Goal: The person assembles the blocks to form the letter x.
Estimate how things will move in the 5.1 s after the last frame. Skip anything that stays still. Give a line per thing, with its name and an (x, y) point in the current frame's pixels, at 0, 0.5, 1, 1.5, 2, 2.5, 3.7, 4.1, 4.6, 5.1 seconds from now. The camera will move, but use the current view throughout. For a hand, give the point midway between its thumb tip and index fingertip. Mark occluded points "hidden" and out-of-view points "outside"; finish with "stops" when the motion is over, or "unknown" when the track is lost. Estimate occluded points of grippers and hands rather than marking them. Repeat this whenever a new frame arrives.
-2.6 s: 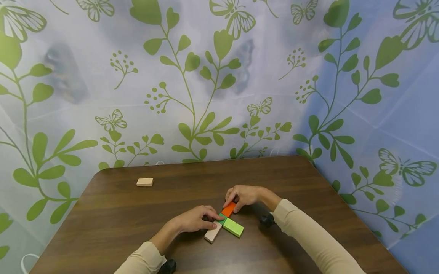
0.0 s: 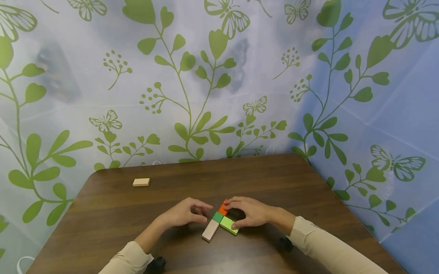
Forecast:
plain wooden rectangular block: (141, 182) (141, 182) (141, 182) (141, 182) (141, 182) (142, 182) (142, 183) (143, 184) (160, 194) (168, 194)
left hand: (212, 215) (186, 205) (154, 191) (140, 182) (140, 180) (142, 183) (140, 186) (144, 188) (160, 196) (168, 195)

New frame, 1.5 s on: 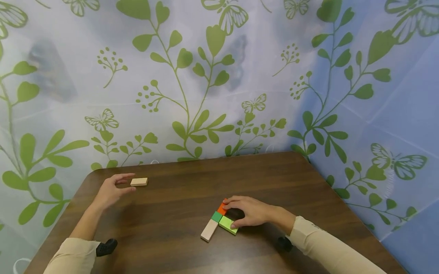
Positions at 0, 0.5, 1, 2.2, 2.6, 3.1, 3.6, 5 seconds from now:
plain wooden rectangular block: (139, 182) (139, 182) (140, 182) (139, 183) (141, 184) (157, 194) (165, 194) (203, 213)
left hand: (137, 182) (138, 180) (140, 183) (138, 185) (141, 187) (158, 196) (166, 195) (202, 213)

